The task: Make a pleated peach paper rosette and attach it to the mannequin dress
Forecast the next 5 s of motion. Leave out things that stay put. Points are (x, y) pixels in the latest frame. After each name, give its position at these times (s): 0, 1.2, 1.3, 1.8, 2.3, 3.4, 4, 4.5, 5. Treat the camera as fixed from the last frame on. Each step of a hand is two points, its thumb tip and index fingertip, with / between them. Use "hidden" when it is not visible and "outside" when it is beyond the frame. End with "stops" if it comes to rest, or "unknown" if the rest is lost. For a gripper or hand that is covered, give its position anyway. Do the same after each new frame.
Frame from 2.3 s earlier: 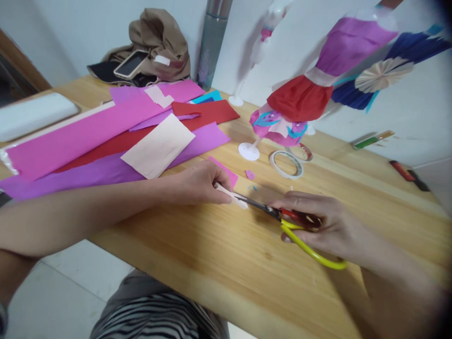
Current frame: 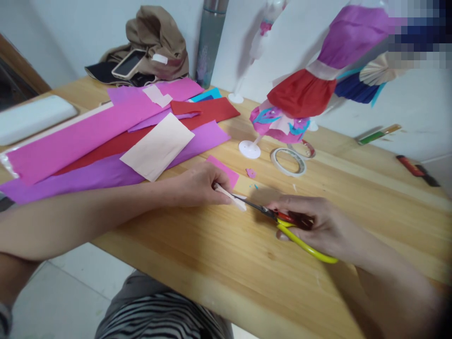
scissors with yellow and red handles: (286, 224) (283, 209) (287, 215) stops
small pleated peach paper: (231, 197) (236, 176) (238, 182) (234, 175) (237, 177) (244, 179) (249, 204) (244, 186) (237, 187)
left hand: (232, 201)/(222, 204) (235, 181)/(234, 182) (240, 185)/(237, 184) (236, 185)/(236, 173) (236, 183)/(224, 184) (236, 183)/(228, 197) (221, 204)/(217, 213) (239, 200)/(238, 180) (234, 190)/(225, 193)
right hand: (270, 226)/(261, 216) (280, 196)/(272, 188) (258, 200)/(254, 160) (242, 180)/(238, 180) (245, 179)/(240, 180) (239, 186)/(236, 166) (236, 214)/(248, 213) (242, 185)/(247, 194) (235, 188)/(234, 189)

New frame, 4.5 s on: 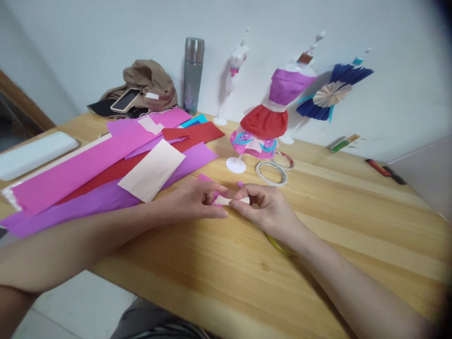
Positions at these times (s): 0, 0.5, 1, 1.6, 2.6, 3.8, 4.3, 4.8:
small pleated peach paper: (232, 201) (226, 202) (222, 200) (215, 173) (220, 186) stops
left hand: (228, 214)/(227, 196) (224, 206)/(216, 209) (224, 204)/(225, 197) (213, 176)/(202, 189) (222, 187)/(207, 201) stops
right hand: (230, 200)/(235, 208) (224, 203)/(224, 205) (228, 201)/(230, 210) (249, 193)/(248, 197) unknown

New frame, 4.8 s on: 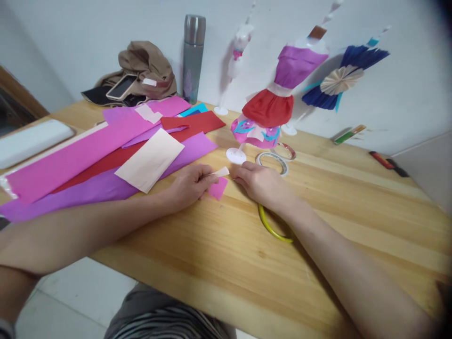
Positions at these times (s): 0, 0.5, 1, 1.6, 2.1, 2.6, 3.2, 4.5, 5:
right hand: (235, 179)/(234, 183) (223, 208)/(226, 222) (257, 173)/(271, 185) (287, 189)/(280, 189) (289, 186)/(283, 192) (259, 188)/(263, 192) (254, 191)/(257, 202) (233, 207)/(223, 214) (221, 214)/(223, 212)

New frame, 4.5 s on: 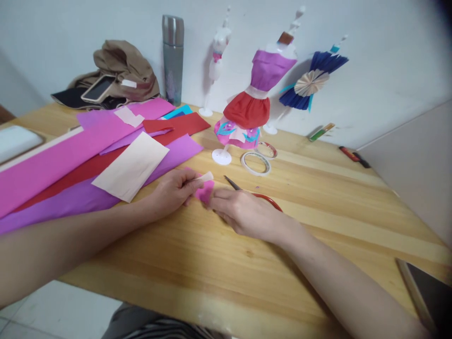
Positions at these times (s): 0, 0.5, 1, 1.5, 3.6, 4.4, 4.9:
small pleated peach paper: (204, 178) (204, 177) (204, 177) (206, 178) (296, 166) (279, 130) (285, 139)
white tape roll: (256, 163) (256, 163) (254, 162) (270, 159) (299, 157) (296, 172) (287, 175)
left hand: (207, 180)/(193, 195) (207, 180)/(195, 194) (204, 179)/(190, 195) (212, 180)/(193, 196) (273, 149)/(266, 162) (284, 135)/(267, 140) (283, 142)/(271, 146)
right hand: (220, 209)/(210, 216) (207, 217)/(210, 215) (266, 177)/(257, 173) (273, 166)/(276, 170) (283, 160)/(291, 163) (288, 161)/(280, 140) (297, 154)/(282, 132)

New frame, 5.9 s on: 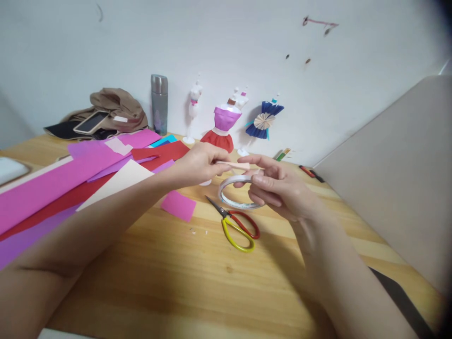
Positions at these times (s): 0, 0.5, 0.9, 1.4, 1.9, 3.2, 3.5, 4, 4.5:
small pleated peach paper: (234, 165) (237, 176) (240, 184) (242, 183) (244, 179) (246, 179) (246, 178) (243, 180) (243, 179)
white tape roll: (240, 192) (244, 196) (245, 201) (241, 204) (237, 207) (235, 201) (237, 197) (233, 202) (234, 203)
left hand: (233, 168)/(231, 174) (240, 179)/(225, 188) (232, 185)/(224, 192) (232, 184)/(222, 192) (237, 177)/(224, 189) (237, 178)/(228, 186) (236, 177)/(231, 183) (232, 176)/(224, 185) (235, 174)/(238, 172)
right hand: (248, 176)/(239, 164) (230, 188)/(238, 152) (230, 188)/(234, 157) (226, 190)/(242, 189) (232, 187)/(242, 189) (229, 181)/(241, 186) (228, 180)/(241, 174) (227, 180)/(243, 180) (231, 179)/(246, 181)

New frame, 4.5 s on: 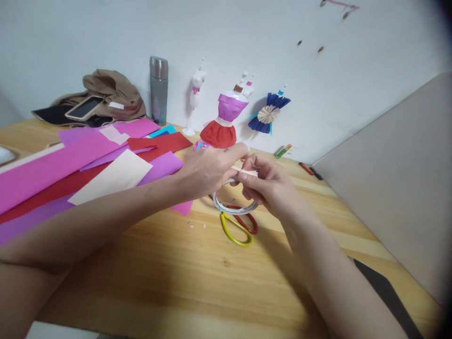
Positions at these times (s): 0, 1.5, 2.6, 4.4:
small pleated peach paper: (245, 172) (233, 153) (242, 152) hidden
white tape roll: (235, 198) (221, 203) (241, 207) (284, 189)
left hand: (237, 167)/(240, 166) (218, 150)/(217, 157) (226, 145)/(226, 152) unknown
right hand: (233, 172)/(248, 175) (228, 172)/(230, 180) (258, 170)/(246, 183) (315, 158)/(294, 169)

